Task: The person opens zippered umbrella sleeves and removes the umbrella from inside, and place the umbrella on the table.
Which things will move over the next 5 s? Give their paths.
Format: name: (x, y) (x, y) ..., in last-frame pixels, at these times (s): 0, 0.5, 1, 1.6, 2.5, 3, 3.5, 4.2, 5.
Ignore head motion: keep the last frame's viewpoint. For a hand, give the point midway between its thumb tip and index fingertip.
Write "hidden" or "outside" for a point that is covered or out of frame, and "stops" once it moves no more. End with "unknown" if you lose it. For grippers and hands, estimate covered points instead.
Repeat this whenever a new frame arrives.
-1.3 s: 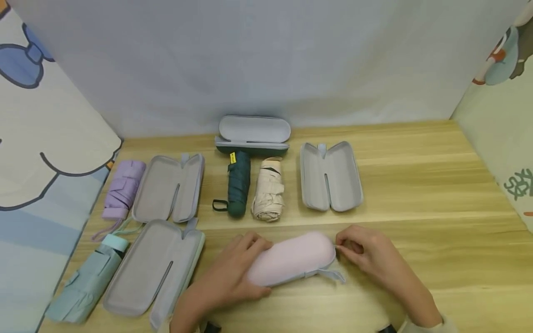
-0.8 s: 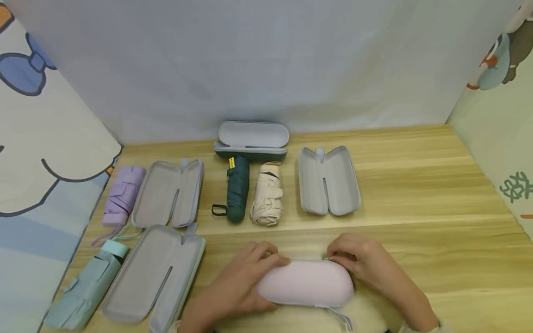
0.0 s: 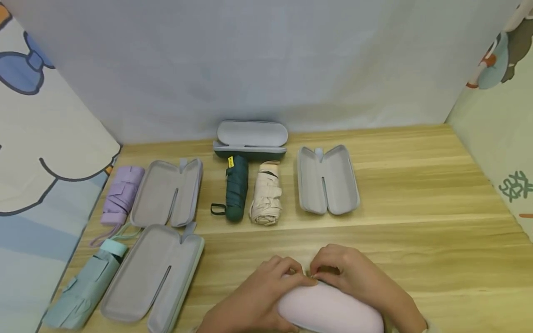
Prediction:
pink zippered umbrella case: (330, 310) (326, 305) (307, 272) (299, 273) (296, 277) (296, 276) (299, 274) (310, 255) (309, 253)
left hand: (303, 298) (298, 290) (285, 268) (284, 243) (278, 247) (276, 247) (269, 244) (258, 240) (256, 254)
right hand: (307, 270) (308, 262) (305, 260) (303, 262) (303, 266) (304, 265) (305, 262) (317, 248) (316, 244)

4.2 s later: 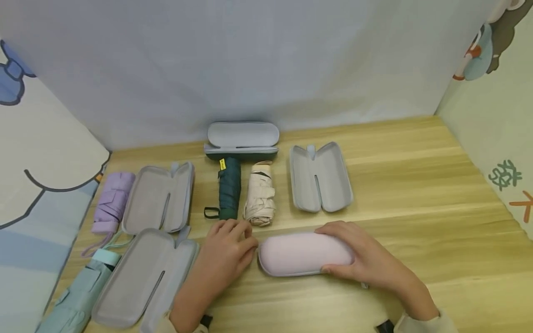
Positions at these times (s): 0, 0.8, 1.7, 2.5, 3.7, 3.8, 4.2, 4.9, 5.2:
pink zippered umbrella case: (306, 253) (305, 252) (305, 253) (304, 252) (310, 253) (311, 253) (310, 262) (310, 269) (311, 270)
small mint green folded umbrella: hidden hidden hidden hidden (306, 237) (307, 238) (309, 247) stops
left hand: (253, 242) (251, 256) (281, 276) (314, 278) (262, 226) (263, 227) (265, 230) (268, 235) (274, 238)
right hand: (312, 247) (311, 243) (312, 241) (314, 237) (320, 247) (322, 248) (327, 250) (319, 252) (317, 248)

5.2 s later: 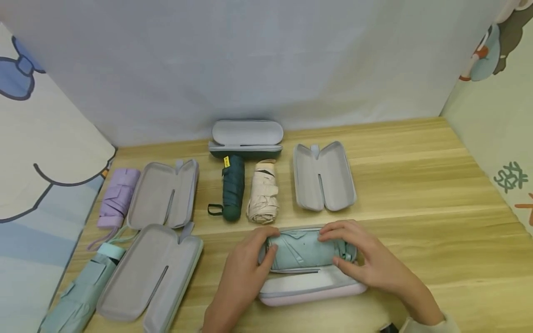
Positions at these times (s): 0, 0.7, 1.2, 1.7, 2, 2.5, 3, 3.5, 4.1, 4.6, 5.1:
pink zippered umbrella case: (313, 269) (317, 270) (315, 269) (312, 270) (312, 272) (318, 272) (340, 254) (405, 212) (457, 182) (463, 185) hidden
small mint green folded umbrella: (312, 250) (311, 249) (311, 248) (309, 250) (304, 249) (279, 243) (274, 239) (278, 238) (318, 229) (390, 211) hidden
left hand: (277, 236) (303, 248) (307, 243) (307, 242) (301, 242) (276, 235) (271, 229) (277, 229) (313, 222) (379, 205) unknown
right hand: (320, 246) (332, 226) (340, 227) (337, 229) (337, 230) (342, 231) (367, 221) (429, 209) (482, 208) (487, 214) unknown

